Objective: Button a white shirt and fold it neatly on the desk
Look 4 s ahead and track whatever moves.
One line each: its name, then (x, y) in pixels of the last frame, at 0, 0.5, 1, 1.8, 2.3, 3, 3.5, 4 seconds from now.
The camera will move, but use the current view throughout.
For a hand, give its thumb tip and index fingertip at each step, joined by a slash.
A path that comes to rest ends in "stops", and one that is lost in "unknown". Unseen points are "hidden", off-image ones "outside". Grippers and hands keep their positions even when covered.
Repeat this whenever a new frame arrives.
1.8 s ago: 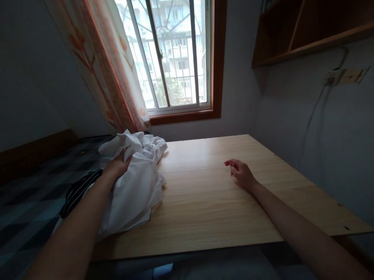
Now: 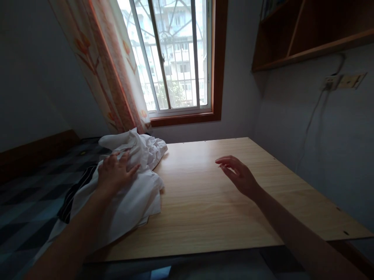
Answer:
white button-up shirt: (123, 187) (123, 187) (123, 187) (123, 187) (123, 187) (123, 187) (123, 187) (130, 183)
left hand: (138, 165)/(127, 153) (143, 162)/(139, 146) (150, 164)/(151, 151) (200, 174)/(194, 167) unknown

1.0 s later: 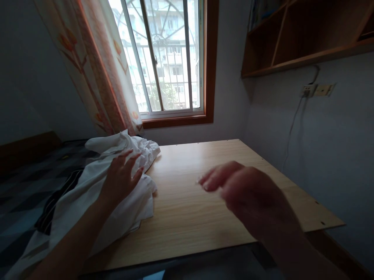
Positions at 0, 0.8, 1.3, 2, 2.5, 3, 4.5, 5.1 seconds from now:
white button-up shirt: (108, 191) (108, 191) (108, 191) (108, 191) (108, 191) (121, 187) (189, 192) (194, 198)
left hand: (143, 167)/(143, 154) (194, 176)/(187, 169) unknown

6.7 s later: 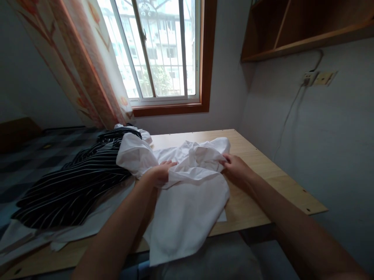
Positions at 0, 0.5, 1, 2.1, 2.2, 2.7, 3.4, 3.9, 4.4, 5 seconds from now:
white button-up shirt: (187, 177) (197, 166) (199, 165) (197, 166) (197, 166) (200, 164) (206, 189) (205, 189) (203, 192) (207, 205)
left hand: (175, 176)/(178, 165) (179, 164)/(178, 156) (201, 181)/(199, 170) (165, 171)/(166, 180) (166, 172)/(167, 181) (167, 178)/(171, 179) (183, 199)/(190, 200) (188, 173)/(190, 165) (194, 173)/(194, 164) (200, 214)/(199, 190)
right hand: (220, 162)/(217, 160) (237, 123)/(235, 125) (227, 159)/(224, 160) (230, 193)/(232, 188) (228, 193)/(228, 187) (253, 176)/(249, 177) (251, 172)/(244, 169) (225, 169)/(233, 174) (210, 161)/(205, 163) (217, 193)/(214, 176)

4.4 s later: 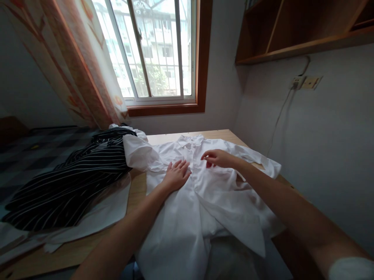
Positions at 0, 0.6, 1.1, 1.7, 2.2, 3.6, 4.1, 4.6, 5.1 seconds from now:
white button-up shirt: (199, 191) (203, 203) (202, 198) (202, 206) (200, 207) (200, 205) (201, 206) (196, 206) (197, 206)
left hand: (190, 172)/(190, 163) (196, 211)/(195, 188) (190, 156)/(192, 156) (188, 168)/(191, 165) (187, 168)/(188, 164) (166, 162)/(164, 161) (174, 163)/(177, 160) (177, 166)/(174, 159) (182, 164)/(181, 157)
right hand: (205, 160)/(201, 162) (213, 190)/(210, 174) (200, 154)/(197, 151) (200, 165)/(193, 162) (198, 167)/(196, 165) (205, 157)/(206, 153) (187, 157)/(186, 158) (181, 154)/(182, 156) (182, 156)/(183, 156)

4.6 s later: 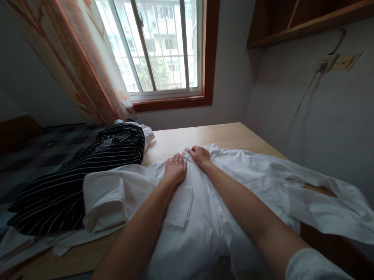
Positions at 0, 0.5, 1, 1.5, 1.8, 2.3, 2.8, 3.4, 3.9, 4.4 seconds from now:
white button-up shirt: (207, 206) (209, 207) (213, 207) stops
left hand: (185, 163)/(182, 156) (191, 161)/(190, 153) (192, 159)/(188, 154) (193, 162)/(190, 152) (201, 166)/(203, 159) (201, 167)/(202, 158) (200, 167)/(203, 159) (200, 167)/(206, 161) stops
right hand: (189, 150)/(191, 153) (190, 152)/(192, 152) (207, 133)/(201, 132) (211, 155)/(210, 151) (211, 154)/(211, 154) (210, 156)/(207, 156) (209, 154)/(206, 153) (210, 153)/(206, 151) (213, 151)/(210, 150) (213, 149)/(211, 150)

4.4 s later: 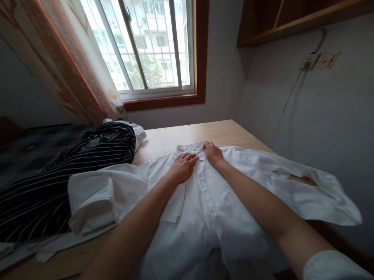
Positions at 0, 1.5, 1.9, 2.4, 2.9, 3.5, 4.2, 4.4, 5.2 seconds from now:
left hand: (193, 166)/(200, 158) (189, 164)/(191, 155) (189, 163)/(190, 156) (189, 164)/(189, 156) (189, 163)/(190, 157) (185, 161)/(189, 162) (193, 157)/(196, 156) stops
right hand: (205, 146)/(203, 147) (202, 158)/(201, 154) (202, 158)/(199, 154) (202, 158)/(199, 154) (200, 155)/(199, 152) (200, 156)/(197, 155) (201, 151)/(202, 155) (199, 156)/(201, 154) (200, 156)/(199, 156)

